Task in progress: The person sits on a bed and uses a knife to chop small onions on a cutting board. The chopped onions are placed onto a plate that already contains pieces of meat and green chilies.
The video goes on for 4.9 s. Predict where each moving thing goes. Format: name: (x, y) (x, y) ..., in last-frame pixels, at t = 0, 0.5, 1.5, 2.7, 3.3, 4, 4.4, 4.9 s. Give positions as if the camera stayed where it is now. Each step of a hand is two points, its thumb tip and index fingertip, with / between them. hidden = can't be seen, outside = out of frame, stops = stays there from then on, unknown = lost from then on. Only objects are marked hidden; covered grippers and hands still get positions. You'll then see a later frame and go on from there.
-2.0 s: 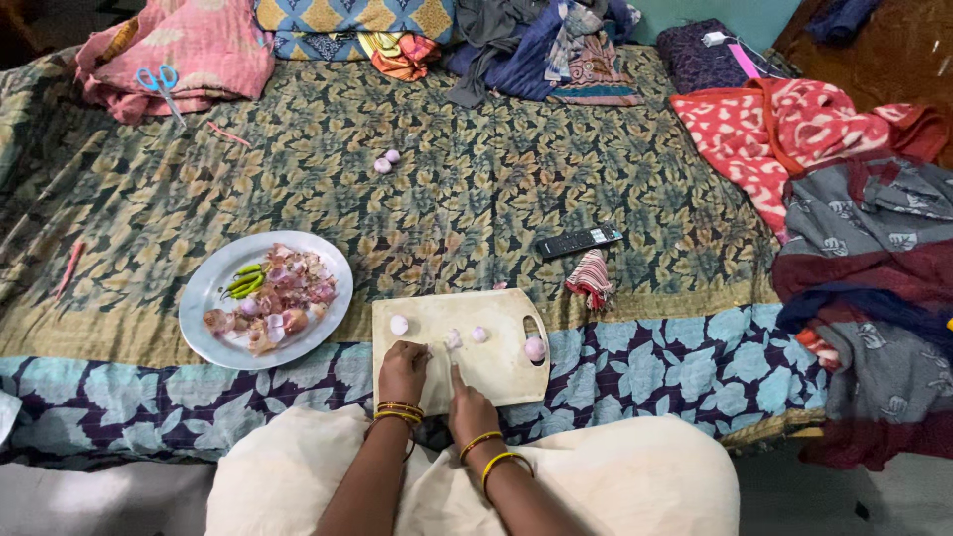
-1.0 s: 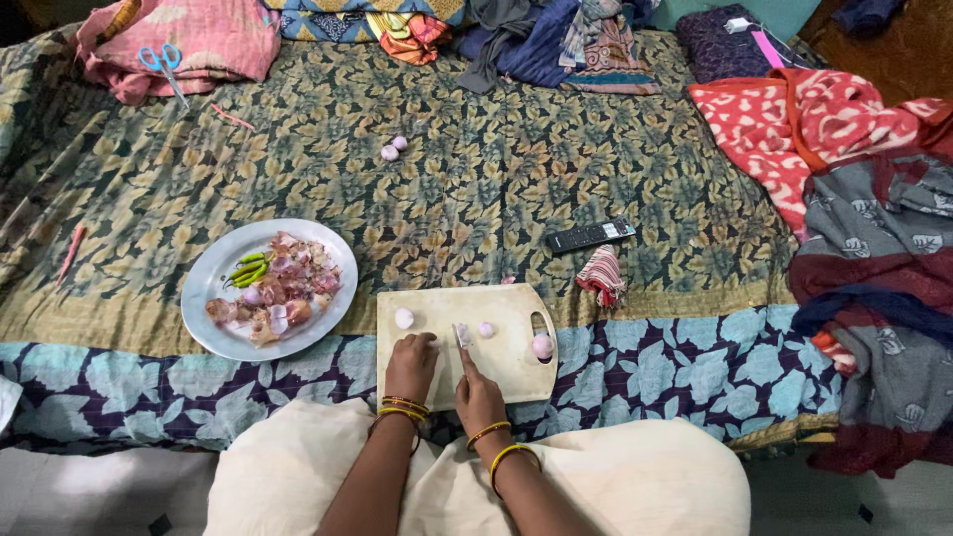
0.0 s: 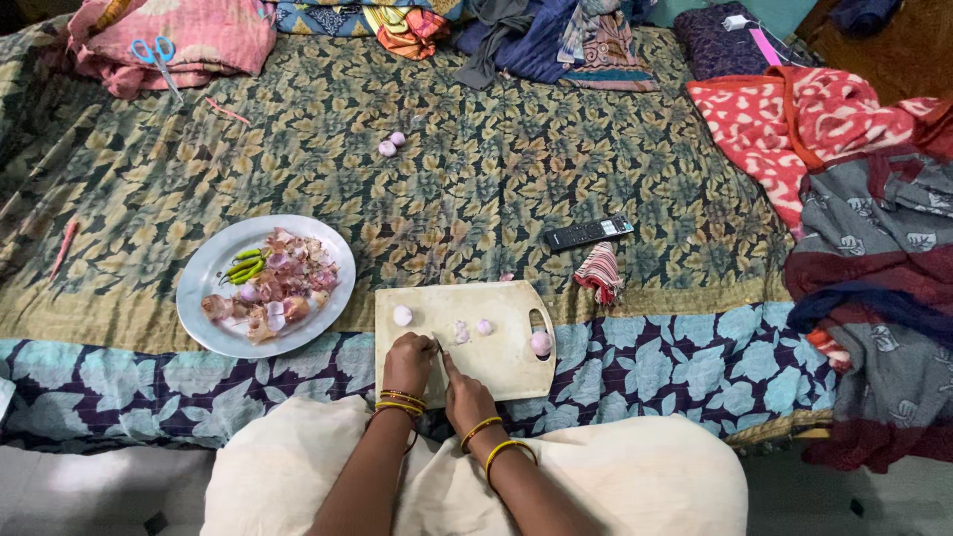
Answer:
small kitchen knife: (441, 348) (455, 351) (442, 360) (439, 353) (453, 353) (455, 340) (462, 340) (471, 341)
left hand: (432, 348)/(432, 346) (429, 347)/(426, 344) (427, 348)/(425, 345) (427, 349)/(426, 345) (426, 348)/(432, 340) (411, 339)/(413, 331) (410, 337)/(411, 328) (407, 337)/(406, 328)
right hand: (452, 385)/(446, 352) (462, 394)/(459, 358) (458, 408)/(447, 366) (450, 395)/(442, 359) (462, 384)/(463, 361) (464, 371)/(462, 350) (451, 378)/(445, 355) (478, 369)/(474, 347)

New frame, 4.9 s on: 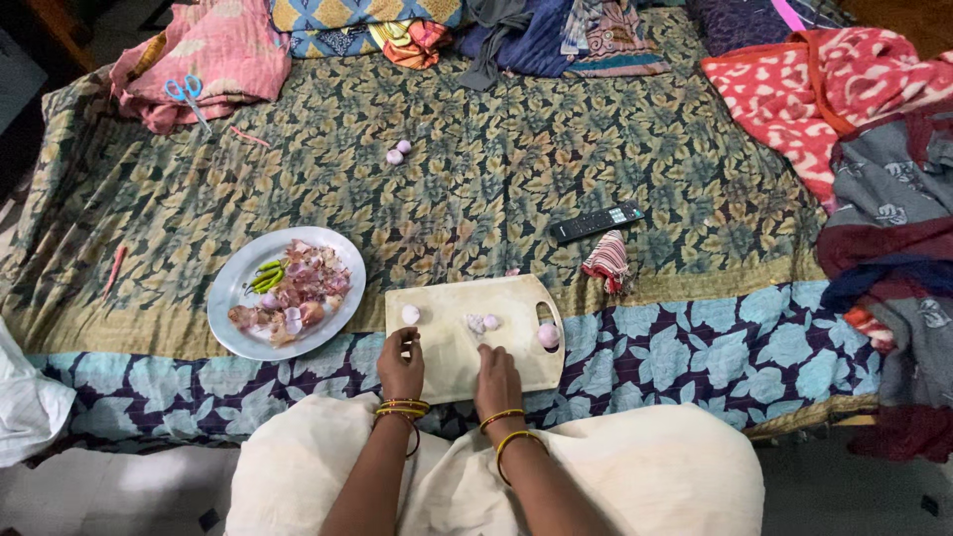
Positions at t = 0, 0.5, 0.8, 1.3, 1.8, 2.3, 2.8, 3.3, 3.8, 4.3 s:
small kitchen knife: (478, 342) (471, 341) (465, 341) (455, 342) (445, 343) (449, 341) (450, 337) (456, 349) (450, 344) (451, 341)
peeled small onion half: (490, 322) (490, 322) (490, 322) (490, 316) (424, 337) (434, 338) stops
left hand: (415, 340)/(414, 332) (439, 341)/(435, 334) (481, 326)/(491, 310) (488, 320)/(495, 313) (429, 339)/(422, 330) (429, 341)/(433, 334) (439, 338)/(439, 332) stops
right hand: (486, 370)/(481, 349) (466, 369)/(463, 348) (452, 370)/(456, 358) (445, 374)/(450, 368) (456, 367)/(456, 346) (460, 367)/(460, 346) (461, 368)/(457, 345) (466, 380)/(463, 358) (459, 375)/(456, 353) (459, 371)/(457, 351)

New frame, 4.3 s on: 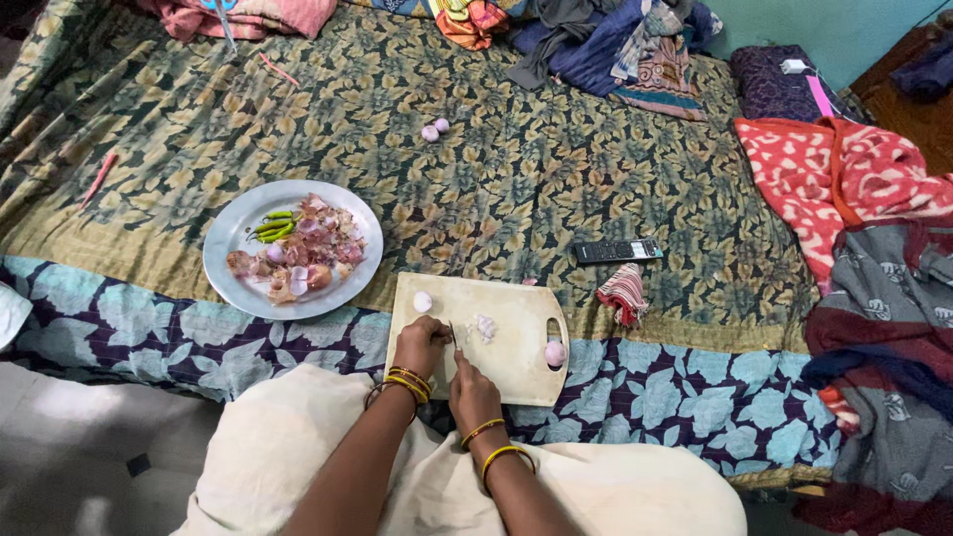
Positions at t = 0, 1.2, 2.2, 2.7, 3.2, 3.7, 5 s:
right hand: (458, 374)/(458, 353) (461, 383)/(459, 360) (470, 389)/(472, 364) (461, 381)/(463, 360) (459, 383)/(459, 360) (465, 393)/(464, 367) (460, 396)/(457, 368)

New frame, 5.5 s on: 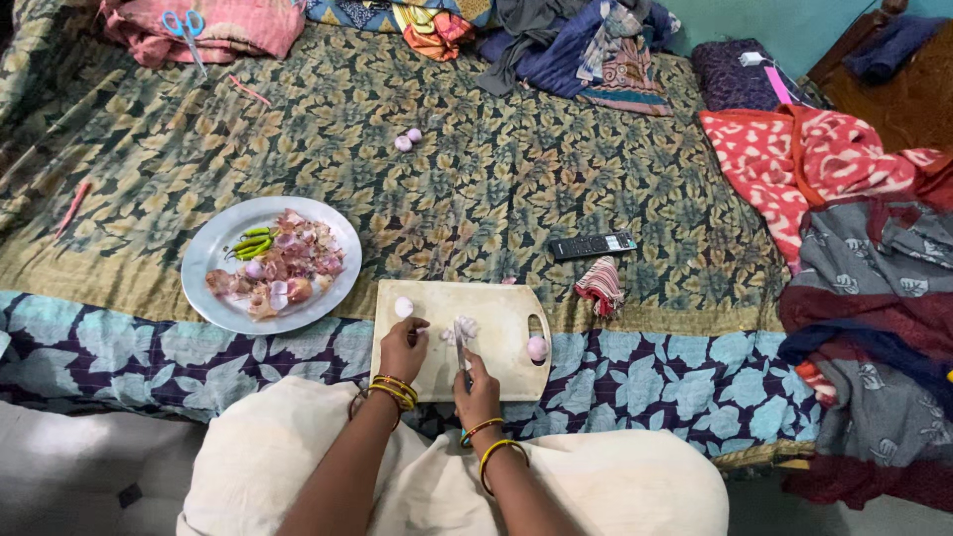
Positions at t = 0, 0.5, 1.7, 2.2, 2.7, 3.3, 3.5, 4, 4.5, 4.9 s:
peeled small onion half: (421, 331) (440, 337) (437, 341) (431, 340) (425, 340) hidden hidden hidden (440, 340) (438, 339)
left hand: (425, 334)/(425, 326) (442, 340)/(440, 336) (435, 342)/(435, 338) (425, 339)/(427, 327) (428, 342)/(429, 332) (436, 350)/(438, 345) stops
right hand: (459, 371)/(460, 350) (454, 373)/(457, 351) (450, 393)/(448, 371) (454, 388)/(450, 366) (464, 377)/(464, 358) (457, 379)/(457, 356) stops

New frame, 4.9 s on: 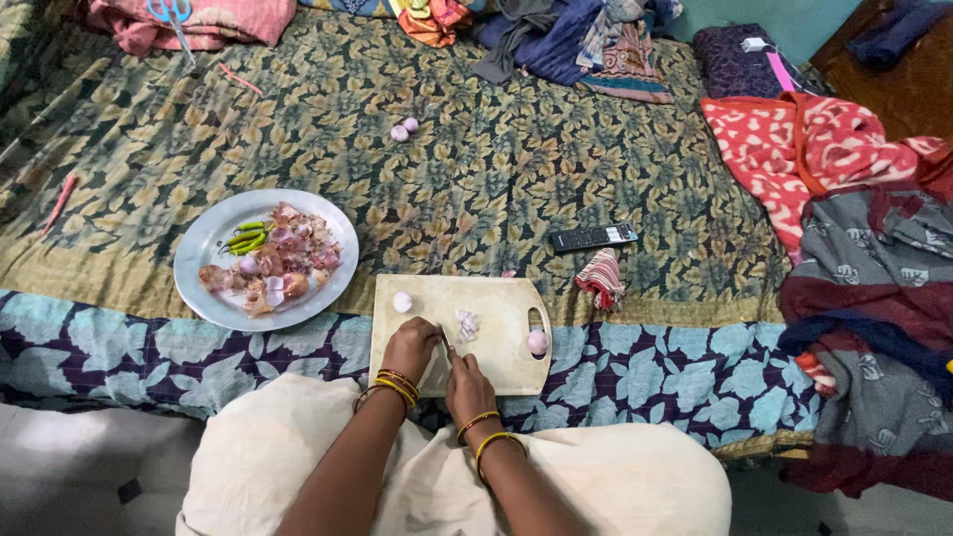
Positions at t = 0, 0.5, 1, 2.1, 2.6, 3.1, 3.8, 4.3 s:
left hand: (436, 337)/(437, 334) (435, 336)/(435, 333) (433, 338)/(433, 335) (429, 339)/(430, 329) (430, 336)/(423, 332) (431, 336)/(424, 331) (425, 329)/(426, 319) (414, 323)/(413, 312)

